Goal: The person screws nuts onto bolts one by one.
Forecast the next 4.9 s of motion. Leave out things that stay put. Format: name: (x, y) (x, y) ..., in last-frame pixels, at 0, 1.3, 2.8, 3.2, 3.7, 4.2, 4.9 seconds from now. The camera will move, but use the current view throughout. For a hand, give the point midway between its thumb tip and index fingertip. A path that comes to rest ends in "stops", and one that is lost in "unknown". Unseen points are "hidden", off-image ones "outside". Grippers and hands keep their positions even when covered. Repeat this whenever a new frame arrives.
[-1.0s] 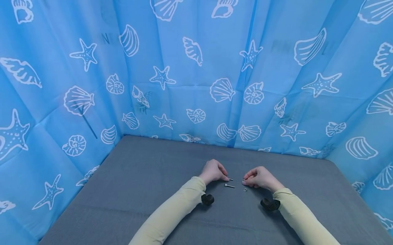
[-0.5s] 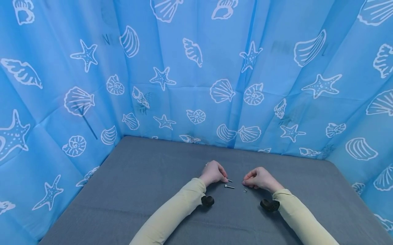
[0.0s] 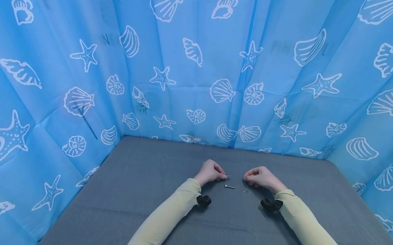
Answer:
silver bolt: (227, 176) (223, 169) stops
small silver hex nut: (244, 179) (227, 168) stops
left hand: (229, 177) (224, 169) stops
right hand: (248, 178) (230, 169) stops

